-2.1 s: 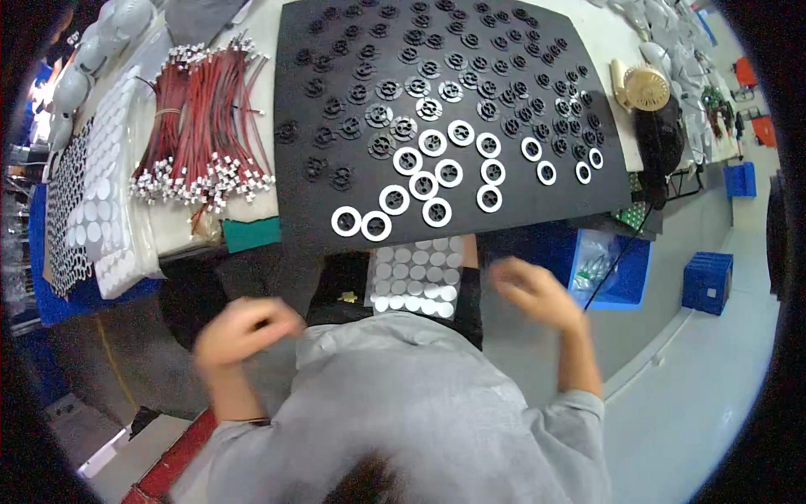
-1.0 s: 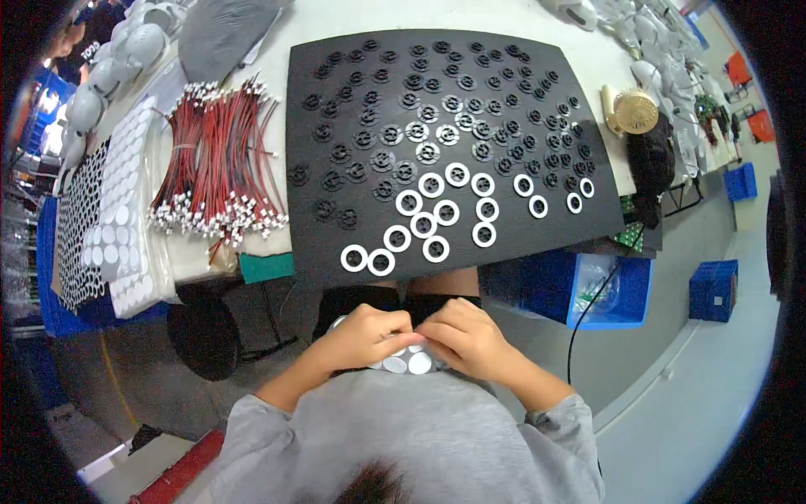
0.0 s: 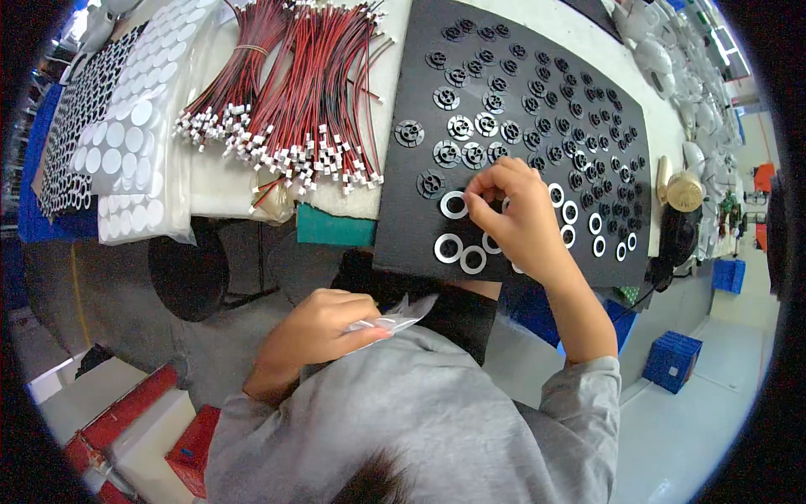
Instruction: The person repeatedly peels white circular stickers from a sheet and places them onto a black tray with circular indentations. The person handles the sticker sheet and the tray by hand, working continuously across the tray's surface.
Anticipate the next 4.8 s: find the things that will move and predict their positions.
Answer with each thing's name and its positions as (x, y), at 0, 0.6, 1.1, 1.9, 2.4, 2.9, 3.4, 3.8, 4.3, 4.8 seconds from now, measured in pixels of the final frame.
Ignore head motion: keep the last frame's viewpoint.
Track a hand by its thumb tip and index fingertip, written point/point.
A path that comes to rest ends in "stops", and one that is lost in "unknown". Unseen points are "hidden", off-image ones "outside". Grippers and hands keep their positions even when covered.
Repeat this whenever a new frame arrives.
sheet of white round stickers: (388, 323) (404, 321) (412, 327) (419, 335) (400, 318) (397, 322) (400, 322) (403, 325) (407, 326) (431, 316)
white ring sticker: hidden hidden hidden hidden (454, 291) (495, 186) (490, 193) stops
left hand: (387, 338)/(373, 324) (411, 346)/(396, 333) (423, 350)/(409, 333) (427, 340)/(412, 327) (395, 328)/(384, 318) (397, 335)/(386, 326) (399, 337)/(388, 329) (403, 342)/(392, 332) (413, 333)/(402, 311) (406, 325)/(389, 323)
right hand: (472, 202)/(476, 200) (477, 195)/(485, 193) (471, 230)/(482, 205) (455, 328)/(456, 312) (474, 290)/(480, 278) (513, 183)/(521, 180) (510, 194)/(516, 193) (507, 191)/(518, 187) (445, 332)/(438, 310) (540, 204)/(547, 202)

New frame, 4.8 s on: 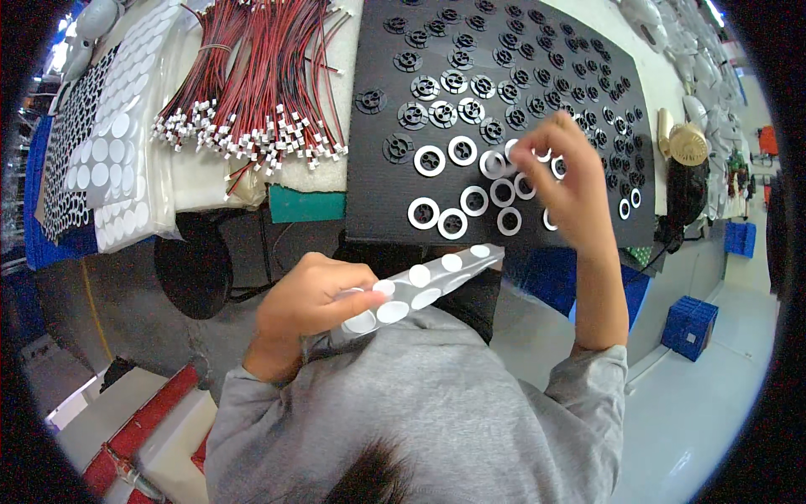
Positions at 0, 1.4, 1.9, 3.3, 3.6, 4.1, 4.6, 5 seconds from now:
sheet of white round stickers: (413, 289) (371, 304) (352, 312) (329, 304) (298, 291) (359, 302) (367, 310) (332, 295)
white ring sticker: (500, 163) (495, 129) stops
white ring sticker: hidden hidden hidden hidden hidden hidden (415, 262) (426, 216)
left hand: (384, 299)/(370, 298) (385, 304)/(375, 287) (378, 289)/(363, 285) (310, 281)/(312, 284) (203, 242)/(234, 238) (338, 275)/(315, 236) (368, 289)/(350, 275) (326, 273)/(317, 265)
right hand: (520, 158)/(528, 155) (415, 287)/(414, 267) (398, 273)/(391, 261) (387, 211)/(389, 179) (383, 281)/(363, 231) (388, 257)/(390, 244) (430, 256)/(425, 247) (452, 207)/(455, 201)

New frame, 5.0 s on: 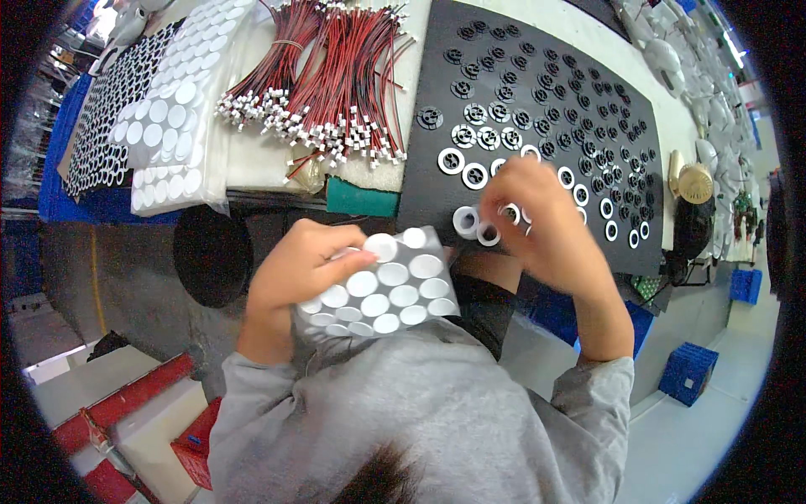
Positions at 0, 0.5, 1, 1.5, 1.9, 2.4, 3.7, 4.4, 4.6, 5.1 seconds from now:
sheet of white round stickers: (375, 285) (372, 283) (379, 290) (388, 305) (380, 279) (388, 282) (416, 286) (432, 294) (437, 295) (439, 306)
white ring sticker: (471, 220) (492, 135) stops
white ring sticker: hidden hidden hidden (418, 275) (515, 141) stops
left hand: (375, 262)/(364, 256) (355, 257)/(349, 256) (368, 268)/(358, 266) (405, 290)/(396, 278) (379, 277)/(371, 275) (393, 287)/(380, 282) (397, 290)/(369, 283) (417, 314)/(393, 298) (439, 329)/(424, 303) (448, 298)/(433, 293)
right hand: (493, 216)/(497, 210) (505, 129)/(509, 128) (505, 125)/(515, 125) (439, 275)/(437, 264) (529, 137)/(531, 137) (527, 134)/(538, 127) (564, 152)/(564, 152) (560, 147)/(571, 140) (468, 297)/(471, 264) (481, 292)/(482, 278)

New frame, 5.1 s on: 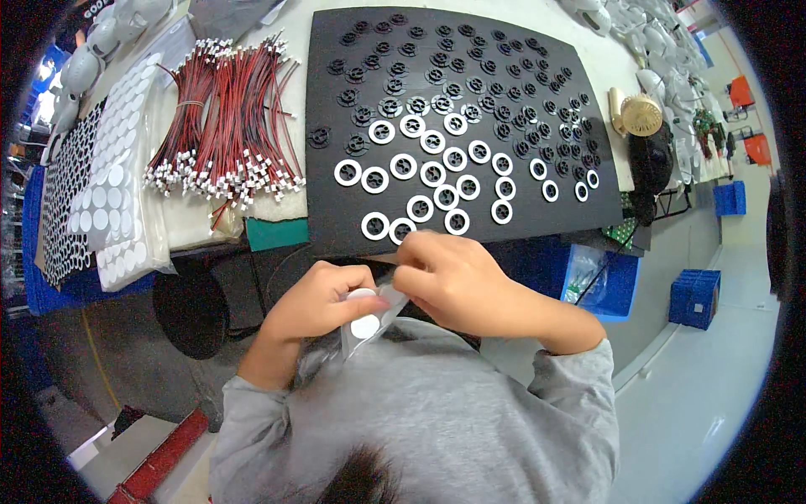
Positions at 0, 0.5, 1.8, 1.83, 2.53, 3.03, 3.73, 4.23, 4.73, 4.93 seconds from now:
sheet of white round stickers: (374, 315) (369, 316) (398, 334) (396, 334) (385, 312) (386, 315) (375, 314) (421, 333) (429, 330) (428, 329)
left hand: (383, 305)/(370, 303) (366, 298)/(352, 306) (425, 314)/(421, 307) (424, 315)/(419, 310) (381, 299)/(376, 296) (381, 304)/(374, 304) (341, 286)/(342, 289) (388, 361)/(360, 271) (417, 335)/(422, 316) (421, 336)/(422, 321)
right hand: (412, 292)/(406, 279) (533, 158)/(538, 162) (445, 304)/(451, 289) (446, 303)/(451, 290) (581, 168)/(581, 168) (572, 165)/(577, 169) (446, 318)/(457, 260) (446, 329)/(440, 303) (457, 344)/(457, 313) (460, 333)/(463, 313)

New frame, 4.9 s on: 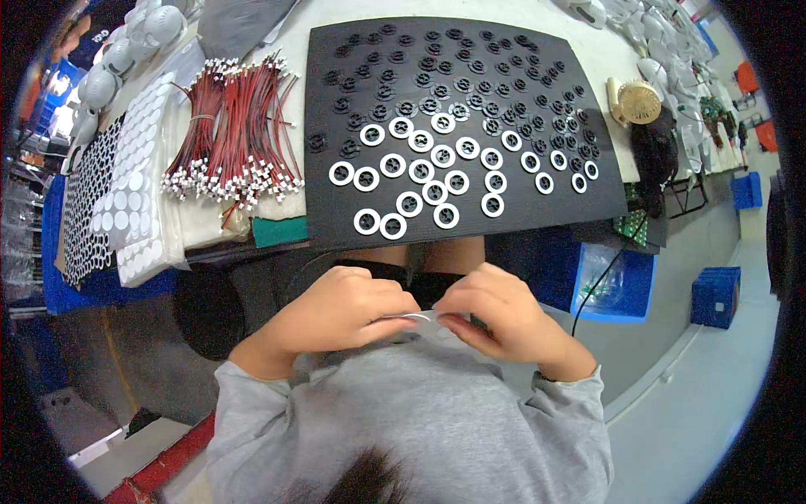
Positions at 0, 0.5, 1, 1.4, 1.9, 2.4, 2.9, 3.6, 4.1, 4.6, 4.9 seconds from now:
sheet of white round stickers: (413, 320) (393, 309) (409, 327) (393, 316) (398, 322) (401, 323) stops
white ring sticker: hidden hidden (451, 298) (576, 176) (575, 163) (580, 163) (581, 162) (581, 163) (573, 164) stops
left hand: (407, 328)/(409, 313) (386, 308)/(374, 302) (406, 323)/(381, 318) (385, 313)/(370, 310) (390, 318)/(375, 315) (394, 318)/(377, 316) (396, 320)/(374, 319) (395, 323)/(380, 318) stops
right hand: (446, 325)/(445, 303) (537, 246)/(546, 240) (455, 307)/(455, 294) (582, 182)/(585, 184) (586, 160)/(585, 163) (589, 161)/(591, 161) (584, 165)/(589, 163) (587, 161)/(588, 155) (582, 157)/(583, 149) (573, 165)/(578, 159) (574, 170)/(579, 161)

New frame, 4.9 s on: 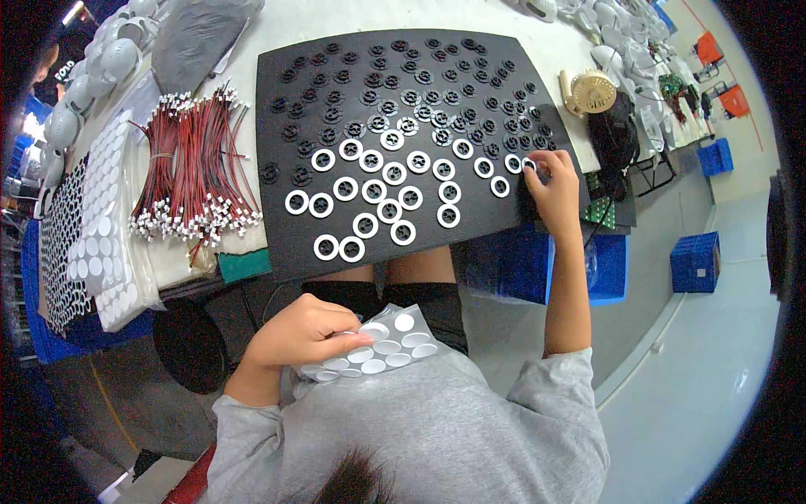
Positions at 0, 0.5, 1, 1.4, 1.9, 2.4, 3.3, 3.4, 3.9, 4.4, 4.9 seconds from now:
sheet of white round stickers: (371, 345) (372, 348) (374, 349) (373, 356) (390, 326) (382, 332) (387, 335) (388, 335) (387, 340) (386, 341) (388, 348)
white ring sticker: hidden hidden hidden hidden hidden (486, 212) (494, 148) (496, 149) (498, 147) (498, 145) (493, 153)
left hand: (366, 345)/(353, 340) (369, 348)/(353, 343) (371, 348)/(355, 344) (397, 342)/(383, 327) (385, 335)/(371, 327) (362, 333)/(348, 329) (369, 339)/(355, 334) (371, 339)/(357, 335) (373, 342)/(360, 338) (374, 343)/(357, 339) (390, 335)/(379, 326)
right hand: (530, 168)/(535, 159) (529, 171)/(529, 157) (529, 174)/(532, 166) (414, 342)/(402, 313) (422, 335)/(415, 320) (504, 208)/(505, 203) (503, 143)/(509, 144) (505, 143)/(509, 141) (500, 148)/(503, 140) (501, 154)/(505, 143) (406, 341)/(401, 319)

